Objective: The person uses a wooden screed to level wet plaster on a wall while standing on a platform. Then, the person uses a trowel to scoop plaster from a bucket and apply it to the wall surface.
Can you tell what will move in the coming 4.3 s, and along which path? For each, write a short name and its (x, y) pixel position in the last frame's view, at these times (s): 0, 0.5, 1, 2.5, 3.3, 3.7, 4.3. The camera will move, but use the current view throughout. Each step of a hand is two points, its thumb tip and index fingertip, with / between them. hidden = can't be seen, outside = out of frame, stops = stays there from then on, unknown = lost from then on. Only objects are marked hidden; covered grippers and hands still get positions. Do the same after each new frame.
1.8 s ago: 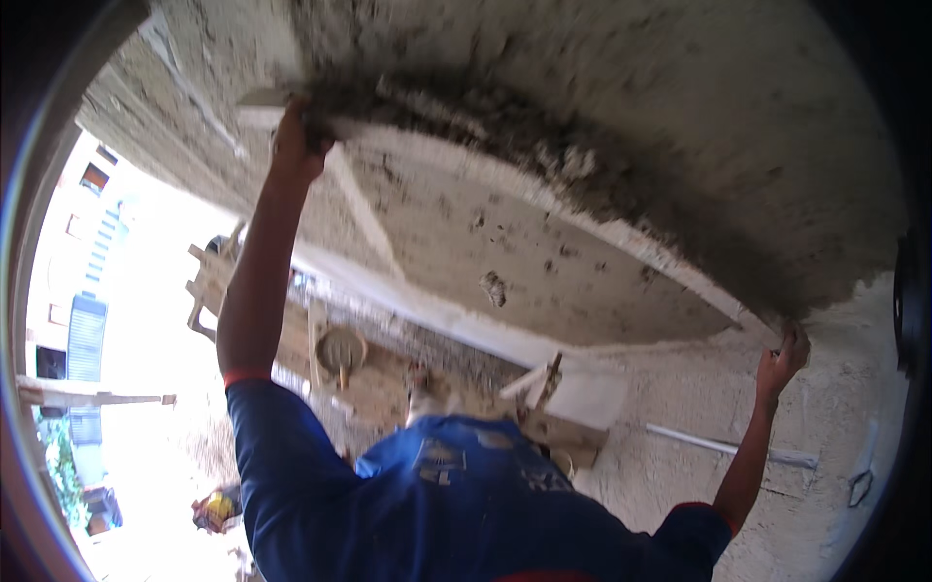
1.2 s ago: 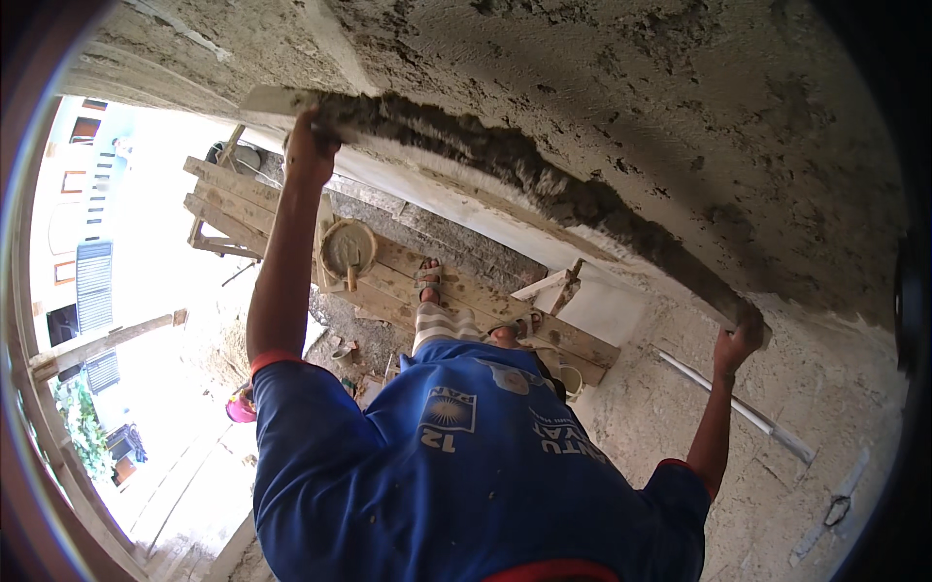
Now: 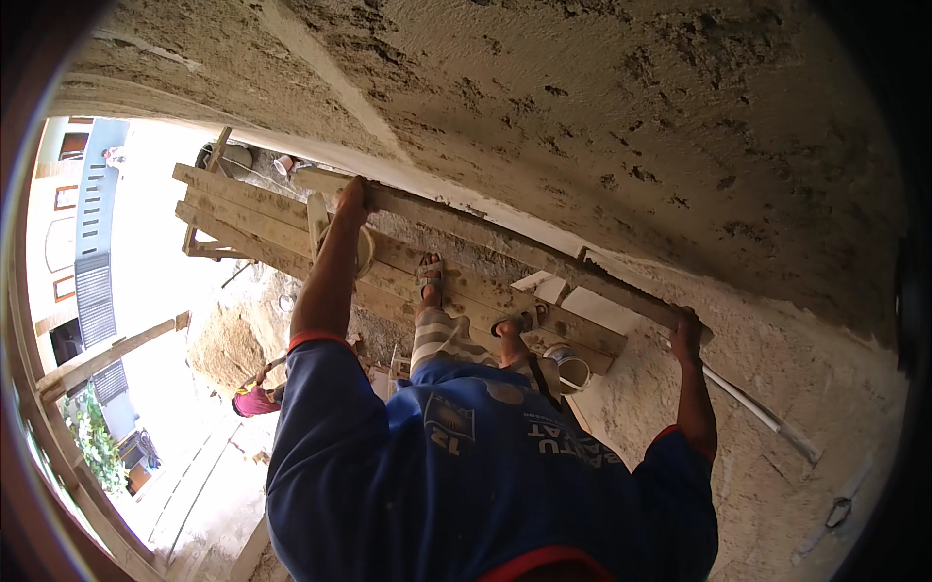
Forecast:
long wooden screed board: (510, 244) (569, 170) outside hidden hidden hidden hidden
left hand: (363, 179)/(367, 188) (252, 105)/(269, 100) unknown
right hand: (677, 327)/(674, 305) (771, 322)/(787, 303) (848, 345)/(865, 345) unknown

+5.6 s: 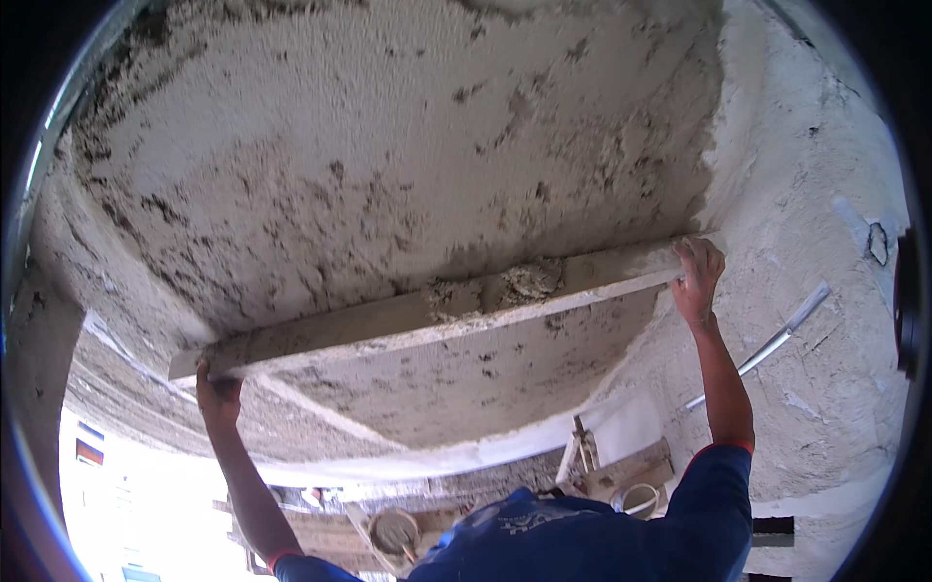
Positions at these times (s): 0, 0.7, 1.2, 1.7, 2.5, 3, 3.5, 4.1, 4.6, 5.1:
long wooden screed board: (466, 308) (475, 451) (499, 464) (495, 323) (352, 19) outside (322, 137) (412, 339) (292, 48) outside
left hand: (204, 360)/(213, 350) (306, 463)/(315, 462) (348, 480)/(353, 481) (227, 388)/(239, 375) (61, 227)/(84, 222) unknown
right hand: (679, 272)/(680, 247) (658, 404)/(646, 384) (647, 410)/(636, 401) (704, 281)/(706, 250) unknown

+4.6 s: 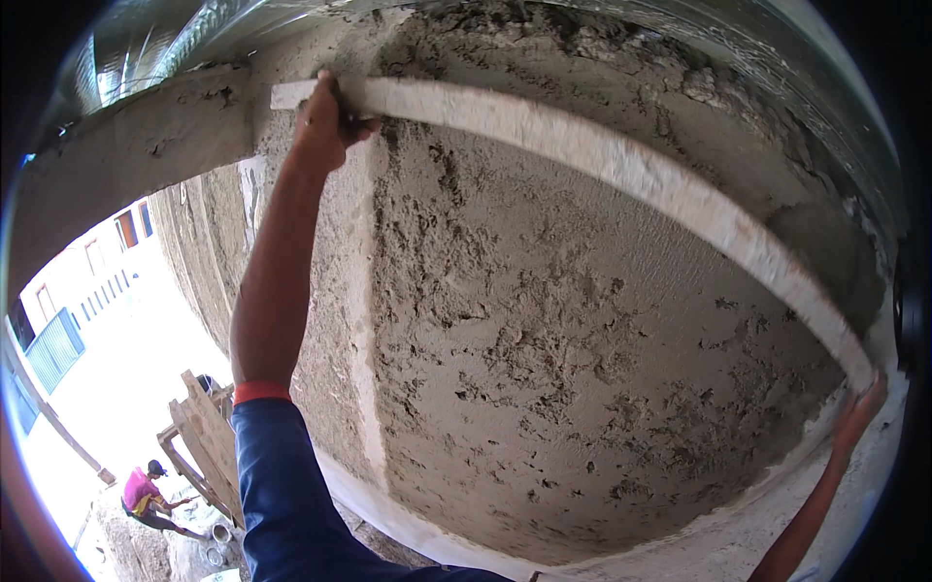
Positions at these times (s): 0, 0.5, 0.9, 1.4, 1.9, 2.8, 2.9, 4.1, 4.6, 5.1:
long wooden screed board: (641, 172) (730, 118) (754, 126) (732, 166) (601, 443) (546, 492) (555, 486) (526, 517) (484, 537) (470, 547)
left hand: (330, 75)/(359, 92) (338, 64)/(343, 39) (314, 38)/(335, 48) (292, 52)/(307, 67) (305, 289)/(316, 292) (329, 382)/(339, 383) (325, 372)/(336, 374) (339, 404)/(334, 394) (346, 451)/(349, 450) (353, 474)/(356, 477)

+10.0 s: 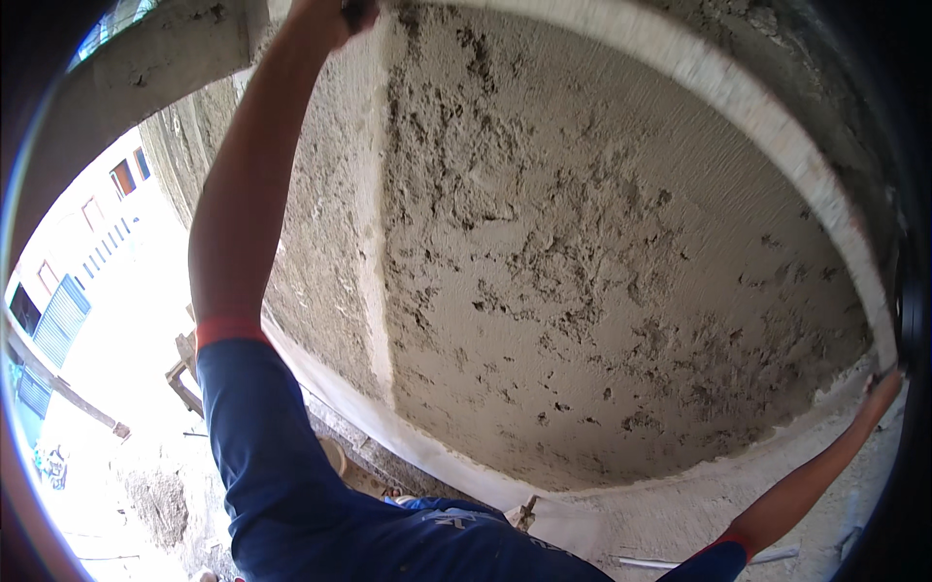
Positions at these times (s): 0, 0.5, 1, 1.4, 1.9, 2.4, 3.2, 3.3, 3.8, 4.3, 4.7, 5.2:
long wooden screed board: (714, 80) (567, 262) (550, 405) (652, 337) (738, 345) (817, 350) (495, 481) (499, 491) (557, 493) (627, 528) (663, 561) (655, 558)
left hand: outside (353, 164)/(366, 175) (373, 304)/(386, 304) (361, 198)/(379, 198) (313, 32)/(321, 31) (315, 104)/(318, 95) (358, 398)/(366, 400) (366, 410)/(374, 414) (410, 457)/(392, 460) (344, 495)/(339, 496) (376, 470)/(372, 472) (370, 508)/(370, 507)

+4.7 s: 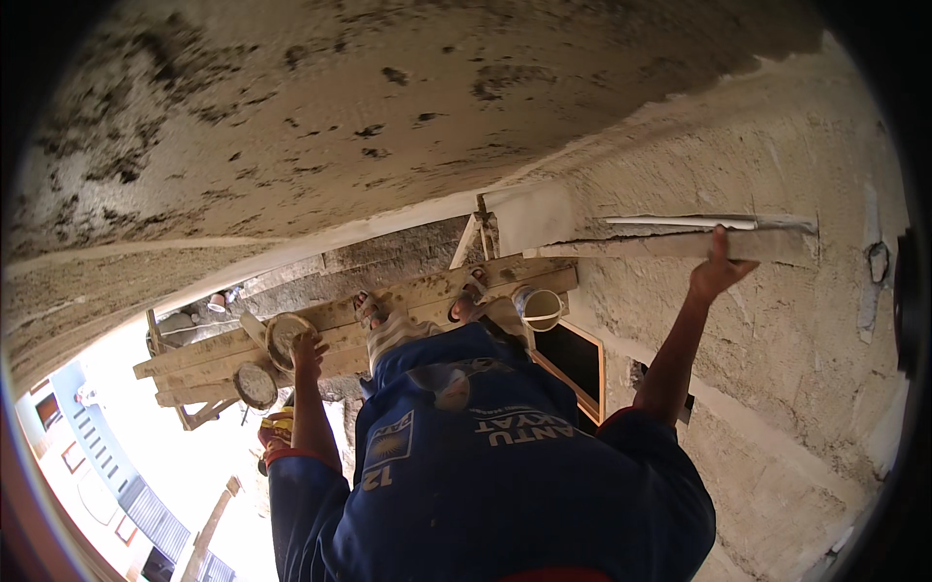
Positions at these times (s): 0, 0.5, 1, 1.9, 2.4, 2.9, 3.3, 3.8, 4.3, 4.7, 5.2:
long wooden screed board: (655, 246) (638, 220) (616, 213) hidden hidden hidden hidden hidden hidden hidden hidden
wooden-handled trowel: (307, 361) (307, 361) (307, 361) (307, 361) (307, 361) (307, 361) (307, 361) (303, 351) (291, 335) (294, 325) (298, 312)
plaster bucket with pale rim and rope handle: hidden hidden (334, 430) (334, 430) (334, 430) (334, 430) (307, 399) (308, 408) stops
left hand: (308, 329)/(310, 331) (338, 364)/(340, 361) (403, 415)/(409, 414) (402, 413)/(407, 413) (376, 391)/(380, 397) (346, 386)/(337, 391) (348, 380)/(355, 379) (352, 363)/(360, 365) (354, 364)/(360, 364) (354, 367)/(359, 367) (348, 377)/(354, 376)
right hand: (719, 227)/(753, 233) (690, 176)/(724, 197) (690, 137)/(725, 151) (457, 230)/(450, 216) (461, 267)/(457, 256) (365, 331)/(359, 319) (312, 336)/(308, 331) (311, 361)/(305, 350) (283, 328)/(289, 328) (316, 352)/(316, 350) (286, 336)/(293, 335)

